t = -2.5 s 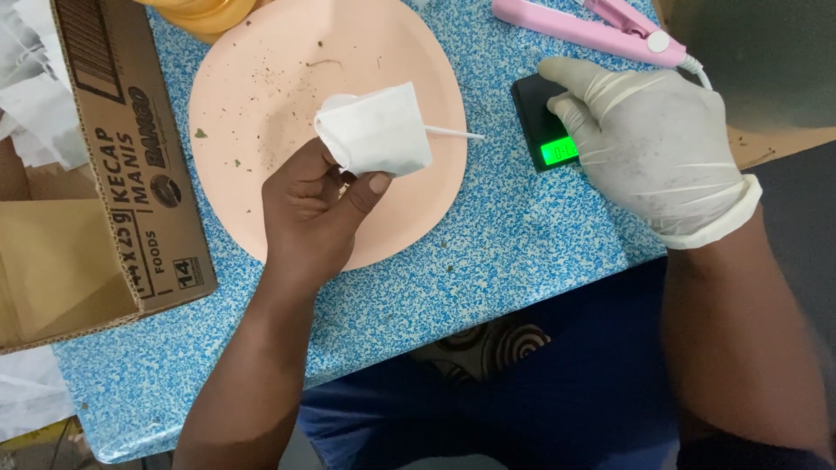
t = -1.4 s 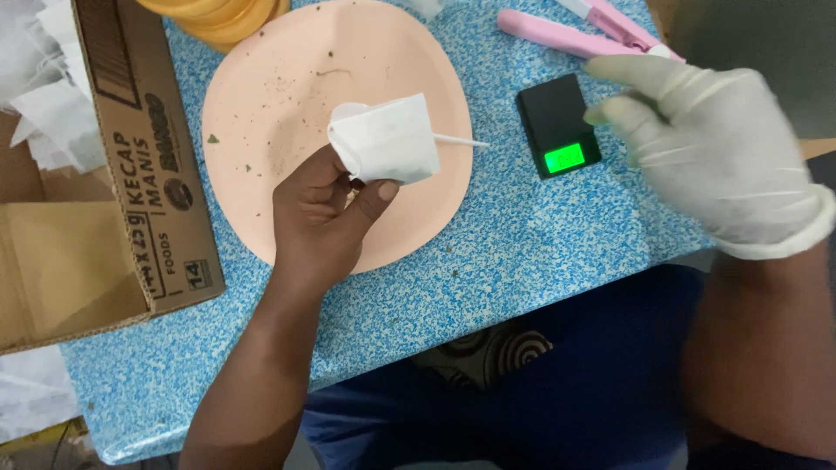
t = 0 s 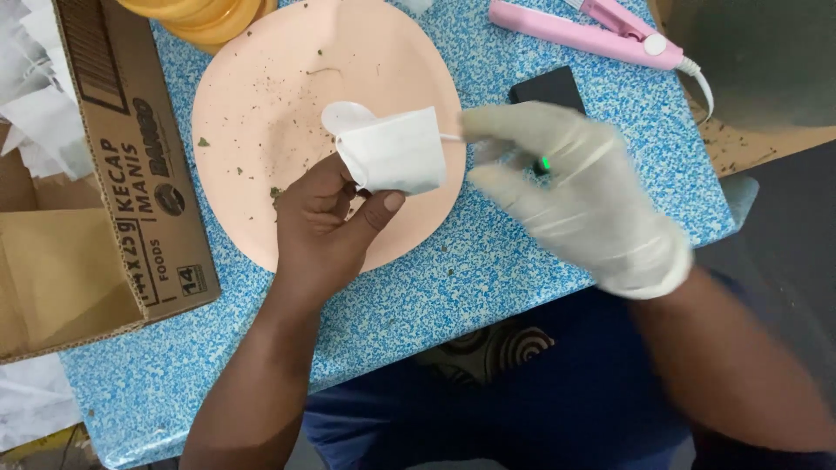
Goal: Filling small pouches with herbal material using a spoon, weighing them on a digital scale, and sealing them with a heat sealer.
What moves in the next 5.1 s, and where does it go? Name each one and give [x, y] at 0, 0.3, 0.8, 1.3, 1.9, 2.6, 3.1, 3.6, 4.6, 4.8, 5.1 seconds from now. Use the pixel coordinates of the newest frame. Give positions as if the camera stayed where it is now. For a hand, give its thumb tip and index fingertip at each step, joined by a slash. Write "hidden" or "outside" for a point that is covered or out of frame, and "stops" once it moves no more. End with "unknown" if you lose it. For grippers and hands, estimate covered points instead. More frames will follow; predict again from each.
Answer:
white filter pouch with drawstring: [393, 153] [400, 154] [414, 164] [559, 62] [551, 79] [551, 93] stops
left hand: [395, 195]/[388, 155] [405, 202]/[397, 161] [421, 208]/[407, 144] [416, 206]/[407, 153] [415, 204]/[408, 157] [414, 206]/[409, 157] [416, 206]/[412, 161] [415, 205]/[411, 159] [417, 206]/[417, 165] stops
right hand: [470, 168]/[445, 124] [444, 177]/[437, 149] [454, 163]/[447, 144] [588, 63]/[588, 38] [574, 78]/[572, 53] [588, 35]/[608, 27] [612, 31]/[606, 21] [615, 33]/[606, 16] [602, 39]/[596, 36] [592, 68]/[587, 50] [583, 70]/[579, 64]

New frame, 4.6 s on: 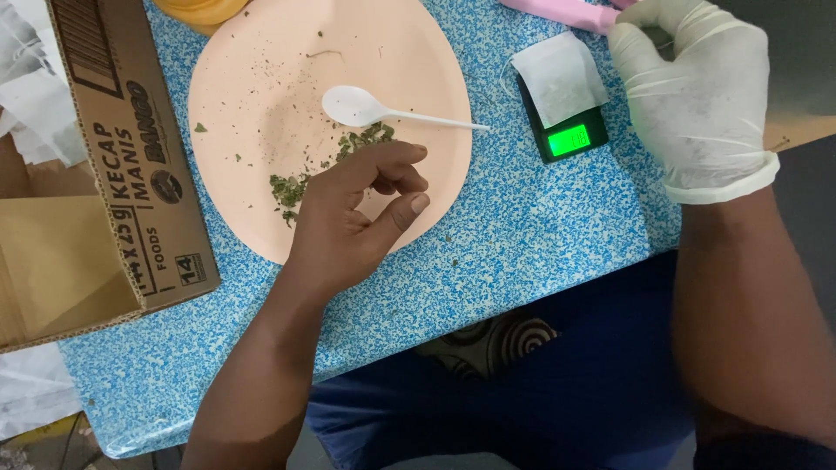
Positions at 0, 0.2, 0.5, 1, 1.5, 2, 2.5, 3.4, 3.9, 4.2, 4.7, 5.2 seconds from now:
white filter pouch with drawstring: [559, 78] [559, 78] [556, 80] [556, 80] [557, 79] [559, 77] [553, 74] [406, 162] [412, 148] [413, 151] [405, 155] [407, 164]
left hand: [421, 197]/[421, 154] [421, 197]/[422, 156] [422, 200]/[423, 159] [424, 201]/[425, 162] [424, 200]/[428, 163] [424, 201]/[430, 161] [427, 201]/[431, 165] [418, 211]/[415, 165] [410, 192]/[404, 160] [408, 192]/[405, 153] [394, 183]/[394, 150] [394, 184]/[387, 156]
right hand: [614, 22]/[608, 19] [602, 52]/[598, 33] [593, 55]/[588, 49] [577, 59]/[584, 47] [571, 68]/[588, 44] [582, 67]/[588, 33] [579, 64]/[580, 28] [437, 193]/[437, 167] [440, 164]/[456, 110] [435, 168]/[450, 124] [437, 169]/[449, 117] [435, 167]/[446, 113]

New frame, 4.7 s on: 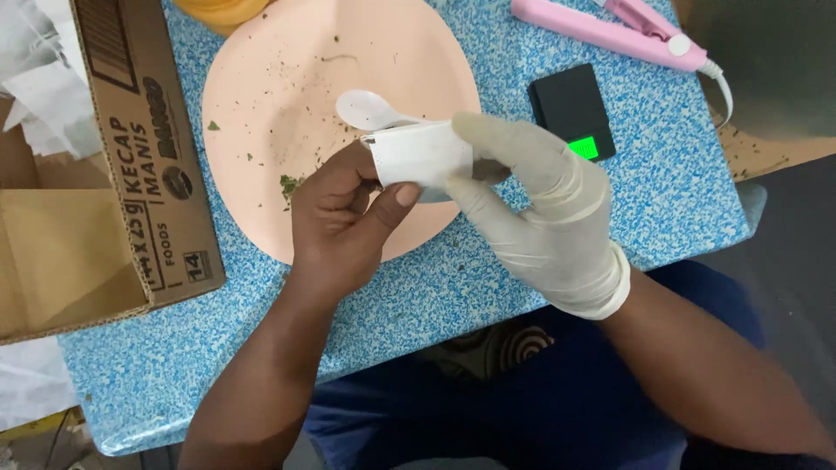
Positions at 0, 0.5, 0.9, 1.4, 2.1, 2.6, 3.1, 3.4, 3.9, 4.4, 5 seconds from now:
white filter pouch with drawstring: [422, 159] [423, 169] [425, 185] [423, 188] [427, 182] [394, 168] [266, 131] [256, 125] [199, 115] [189, 105] [181, 110]
white plastic spoon: [405, 119] [405, 119] [405, 119] [405, 119] [405, 119] [405, 119] [405, 119] [401, 121] [409, 105] [341, 182] [363, 205]
left hand: [409, 187]/[411, 155] [409, 187]/[403, 160] [407, 180]/[406, 170] [404, 180]/[407, 174] [432, 194]/[410, 161] [376, 164]/[366, 139] [240, 123]/[238, 109] [217, 118]/[226, 98] [152, 118]/[170, 89] [149, 117]/[140, 89] [140, 118]/[140, 89]
right hand: [452, 174]/[468, 124] [450, 172]/[465, 120] [443, 174]/[448, 145] [436, 176]/[434, 146] [435, 177]/[432, 144] [447, 180]/[451, 122] [425, 144]/[409, 121] [416, 131]/[411, 107] [423, 108]/[421, 111] [368, 196]/[332, 177] [392, 211]/[348, 196]

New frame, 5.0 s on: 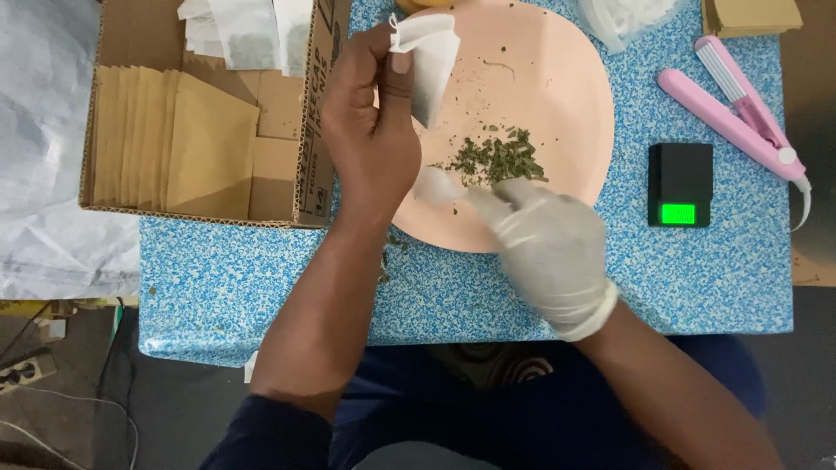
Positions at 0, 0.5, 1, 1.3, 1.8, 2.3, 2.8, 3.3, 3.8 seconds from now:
white filter pouch with drawstring: [430, 64] [433, 66] [443, 70] [449, 69] [453, 74] [456, 76] [457, 77] [459, 78] [475, 92]
white plastic spoon: [468, 195] [473, 181] [578, 155] [521, 202] [502, 189] [525, 174] [503, 213] [523, 179] [536, 175]
left hand: [397, 59]/[406, 35] [402, 60]/[411, 33] [415, 67]/[421, 34] [421, 65]/[427, 29] [422, 69]/[431, 41] [427, 68]/[439, 44] [428, 71]/[440, 46] [429, 72]/[441, 45] [447, 77]/[459, 68]
right hand: [507, 208]/[477, 182] [523, 193]/[484, 165] [601, 174]/[593, 146] [539, 217]/[525, 191] [519, 198]/[506, 181] [542, 185]/[533, 167] [525, 224]/[515, 206] [541, 190]/[531, 171] [552, 192]/[549, 172]

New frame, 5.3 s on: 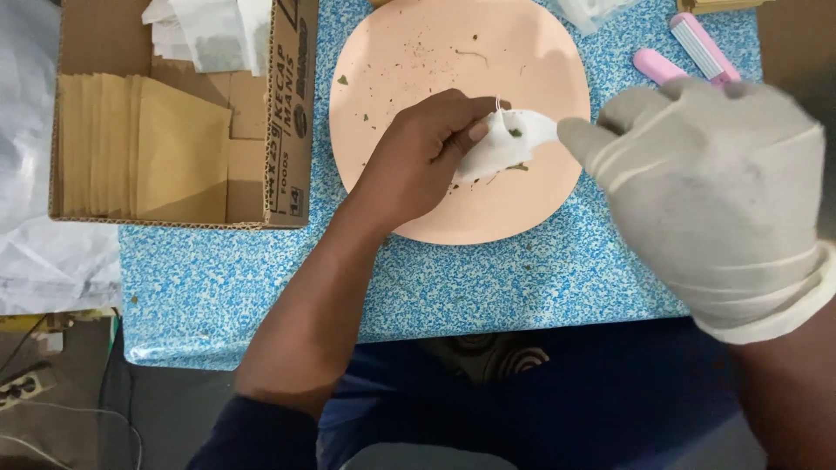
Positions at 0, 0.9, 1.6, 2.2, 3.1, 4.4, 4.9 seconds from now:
white filter pouch with drawstring: [491, 148] [475, 91] [444, 84] [445, 85] [445, 85] [491, 119] [563, 178]
white plastic spoon: [555, 132] [632, 70] [478, 175] [507, 161] [520, 161] [616, 216] [616, 216]
left hand: [481, 122]/[509, 111] [440, 82]/[467, 61] [405, 67]/[421, 73] [407, 66]/[427, 70] [406, 67]/[428, 72] [464, 99]/[477, 113] [545, 170]/[549, 161]
right hand: [643, 139]/[606, 148] [658, 100]/[663, 48] [491, 184]/[488, 175] [519, 170]/[526, 175] [535, 171]/[529, 158] [532, 193]/[551, 158] [581, 179]/[580, 166]

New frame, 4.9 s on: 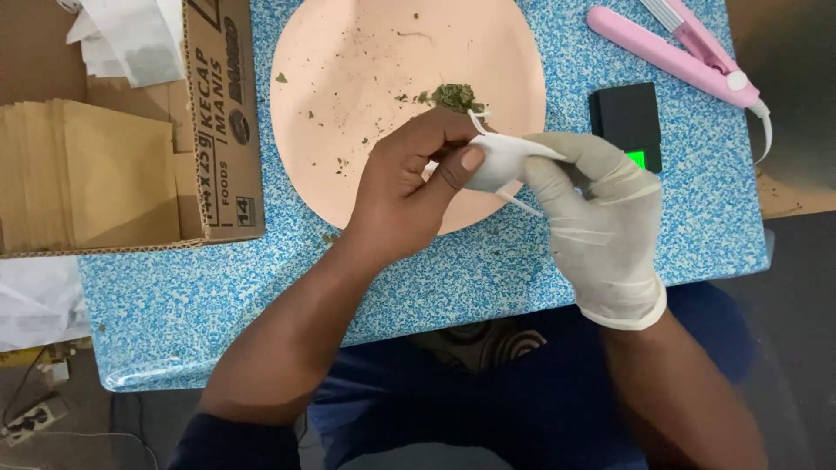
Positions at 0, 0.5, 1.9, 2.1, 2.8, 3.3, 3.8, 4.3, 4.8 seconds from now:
white filter pouch with drawstring: [503, 159] [506, 169] [520, 161] [516, 160] [521, 156] [519, 161] [508, 169] [514, 166] [497, 149]
left hand: [475, 153]/[484, 143] [441, 128]/[439, 66] [484, 164]/[485, 153] [467, 149]/[467, 148] [468, 148]/[470, 137] [478, 157]/[489, 144] [477, 158]/[468, 150] [480, 165]/[484, 152] [463, 145]/[453, 142]
right hand: [524, 158]/[522, 143] [536, 166]/[538, 147] [543, 157]/[541, 139] [541, 159]/[540, 140] [543, 154]/[542, 138] [536, 164]/[536, 143] [530, 170]/[533, 144] [532, 164]/[522, 153] [717, 104]/[721, 78]

